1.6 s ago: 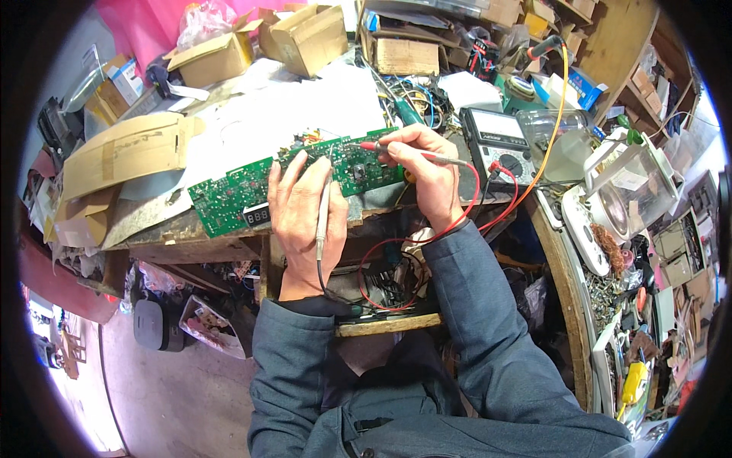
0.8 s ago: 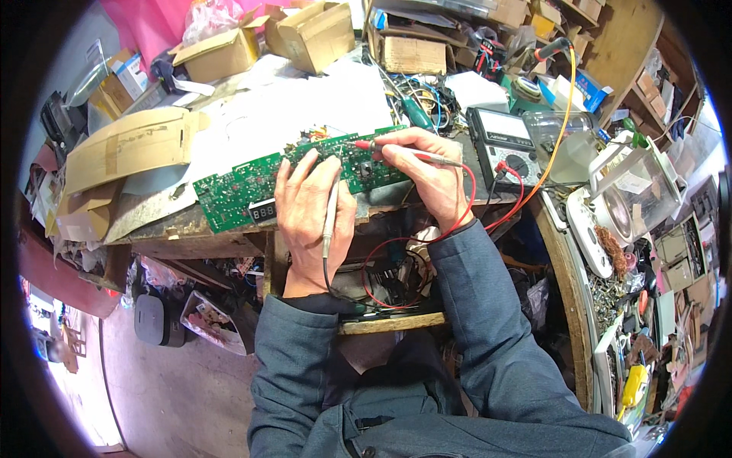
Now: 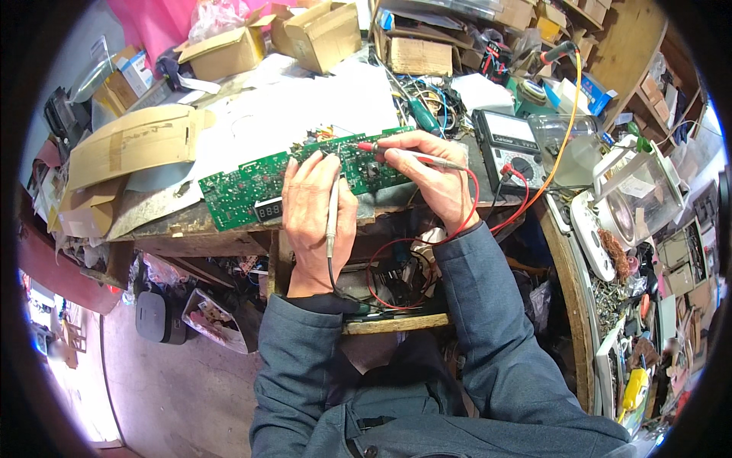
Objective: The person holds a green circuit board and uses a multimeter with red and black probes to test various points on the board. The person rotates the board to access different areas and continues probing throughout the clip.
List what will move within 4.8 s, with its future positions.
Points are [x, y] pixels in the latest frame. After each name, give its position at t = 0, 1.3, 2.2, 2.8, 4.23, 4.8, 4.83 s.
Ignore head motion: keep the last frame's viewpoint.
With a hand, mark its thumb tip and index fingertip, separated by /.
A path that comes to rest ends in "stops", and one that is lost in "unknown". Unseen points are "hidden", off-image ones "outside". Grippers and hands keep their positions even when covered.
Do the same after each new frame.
red multimeter probe: [404, 153] [401, 154] [415, 157] [408, 158] [407, 158] [416, 161] [416, 162]
right hand: [388, 154]/[379, 144] [383, 157]/[375, 144] [394, 149]/[391, 149] [386, 154]/[383, 150] [385, 153]/[382, 151] [394, 154]/[392, 155] [394, 154]/[391, 155]

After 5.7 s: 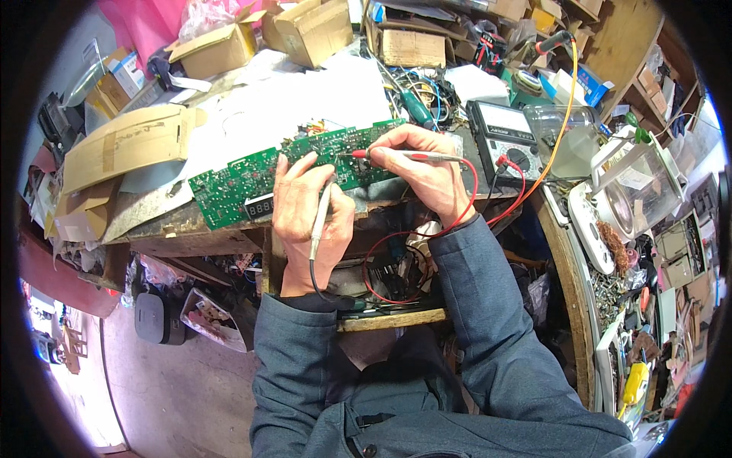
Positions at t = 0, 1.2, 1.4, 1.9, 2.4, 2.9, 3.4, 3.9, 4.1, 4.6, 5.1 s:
red multimeter probe: [399, 155] [430, 120] stops
black multimeter probe: [321, 212] [336, 202] [341, 202] [341, 199] [336, 205] [377, 225] [373, 216] [380, 218] [383, 216] [381, 230] [348, 245]
left hand: [326, 186]/[330, 167] [353, 180]/[354, 162] [358, 179]/[358, 162] [360, 177]/[358, 161] [355, 182]/[357, 164] [375, 196]/[382, 173] [370, 191]/[375, 167] [375, 192]/[379, 169] [380, 193]/[381, 169] [383, 200]/[387, 180] [345, 216]/[346, 195]
right hand: [374, 152]/[372, 151] [404, 117]/[399, 126] [399, 120]/[396, 126] [399, 119]/[397, 127] [405, 118]/[400, 127] stops

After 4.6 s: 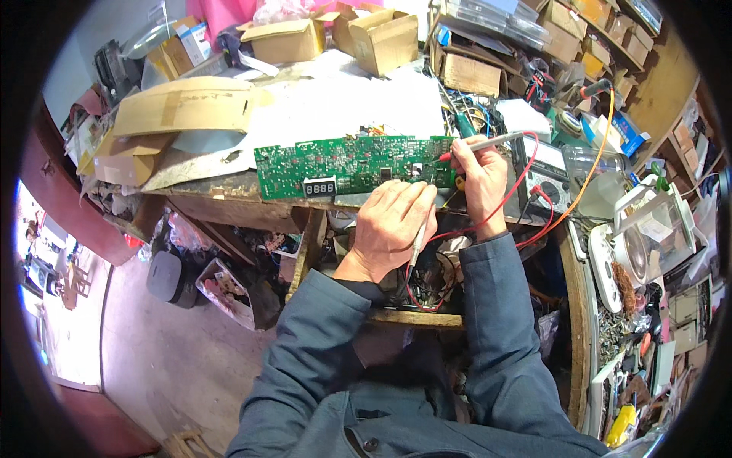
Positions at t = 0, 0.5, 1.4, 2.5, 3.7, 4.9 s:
black multimeter probe: [421, 231] [390, 238] [351, 224] [337, 216] [391, 294] [390, 259]
left hand: [428, 206]/[436, 187] [392, 213]/[398, 193] [350, 200]/[346, 178] [337, 192]/[331, 172] [383, 274]/[384, 260] [371, 272]/[379, 256]
right hand: [457, 142]/[454, 150] [456, 140]/[454, 149] [460, 139]/[457, 149] [461, 140]/[458, 148] [468, 140]/[463, 148] [407, 163]/[406, 125]

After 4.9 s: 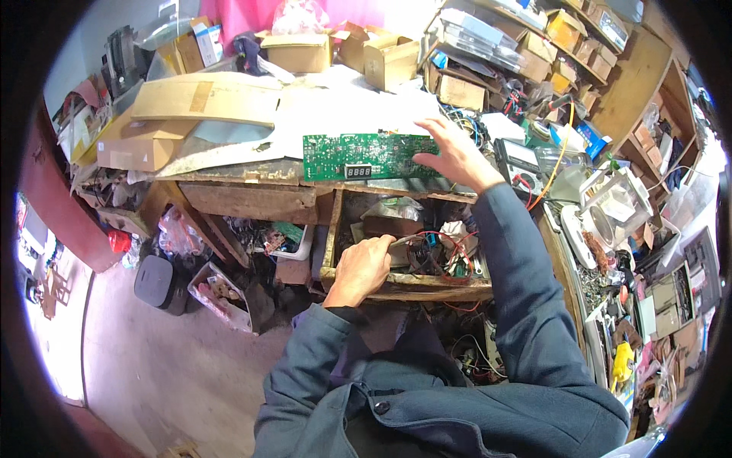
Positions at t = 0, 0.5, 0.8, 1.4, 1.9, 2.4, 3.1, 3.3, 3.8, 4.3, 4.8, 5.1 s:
green circuit board: [372, 156] [369, 170] [364, 140] [371, 155] stops
red multimeter probe: hidden hidden hidden hidden hidden hidden hidden hidden [427, 264] [386, 163] [377, 159] [374, 164]
black multimeter probe: [399, 242] [395, 240] [397, 240] [397, 241] [398, 242] [395, 245] [392, 244] [389, 241] [355, 243] [337, 204] [319, 200] [316, 196]
left hand: [385, 254]/[389, 240] [384, 255]/[387, 244] [385, 254]/[388, 242] [385, 254]/[385, 245] [386, 254]/[386, 245] [387, 256]/[387, 245] [388, 250]/[389, 240] [378, 244]/[383, 231] [362, 230]/[360, 222] [339, 215]/[332, 197] [326, 189]/[319, 176] [323, 189]/[317, 177]
right hand: [417, 159]/[416, 129] [420, 172]/[424, 155] [413, 156]/[420, 145] [406, 169]/[406, 160] [407, 177]/[401, 151] [410, 179]/[409, 155] [415, 174]/[417, 150] [445, 166]/[450, 149] [440, 265]/[431, 257] [379, 168]/[382, 160] [362, 158]/[365, 151] [361, 163]/[364, 157]

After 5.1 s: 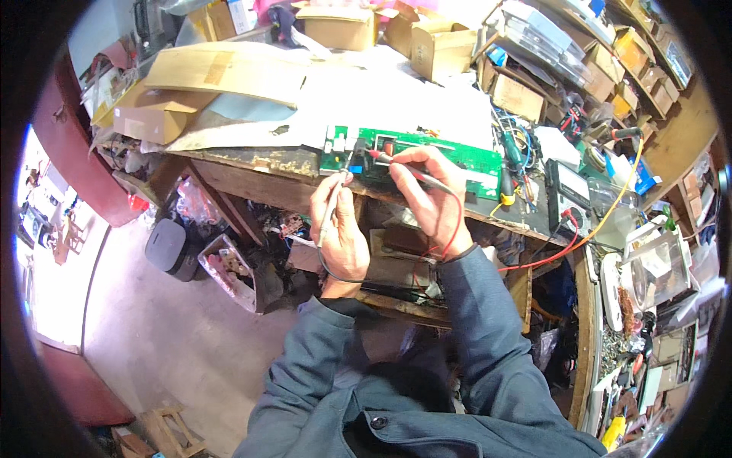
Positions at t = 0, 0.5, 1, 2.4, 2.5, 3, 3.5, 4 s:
green circuit board: [412, 159] [412, 159] [412, 159] [412, 159] [412, 159] [416, 188] [423, 186] [424, 183]
red multimeter probe: [408, 172] [409, 174] [399, 174] [411, 171] [417, 172] [451, 172] [443, 191] [421, 219]
black multimeter probe: [334, 198] [336, 205] [325, 205] [307, 196] [304, 194] [315, 249] [314, 226] [283, 198]
left hand: [342, 192]/[339, 175] [344, 196]/[343, 180] [334, 192]/[334, 178] [311, 182]/[305, 162] [307, 182]/[303, 164] [317, 237]/[317, 212] [320, 213]/[325, 188] [318, 199]/[320, 192]
right hand: [393, 168]/[397, 160] [394, 171]/[398, 163] [384, 171]/[387, 161] [397, 172]/[398, 160] [402, 170]/[402, 160] [437, 167]/[433, 163] [422, 186]/[430, 172] [391, 219]/[389, 208]

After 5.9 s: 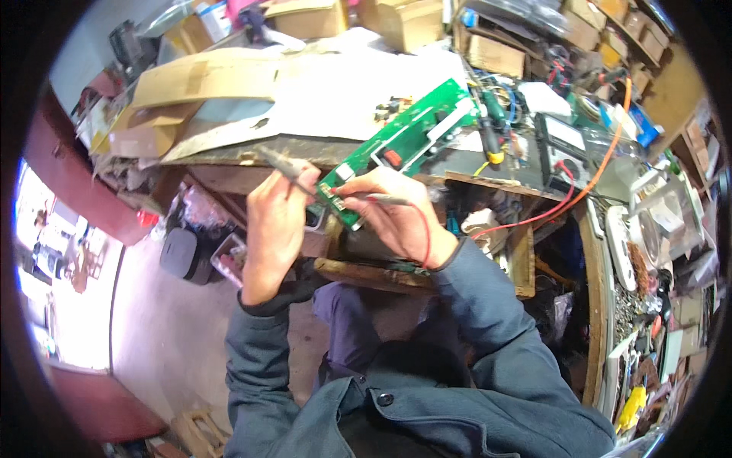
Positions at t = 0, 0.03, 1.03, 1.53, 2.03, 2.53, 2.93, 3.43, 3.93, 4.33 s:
black multimeter probe: [289, 171] [286, 172] [299, 170] [294, 172] [273, 177] [283, 175] [292, 178] [305, 182] [297, 178] [306, 178]
left hand: [308, 172]/[307, 175] [308, 172]/[305, 175] [311, 175]/[309, 174] [312, 176]/[311, 175] [300, 178]/[302, 178] [307, 177]/[308, 175] [316, 182]/[313, 181] [316, 184]/[315, 183] [316, 181]/[315, 182] [322, 182]/[319, 180]

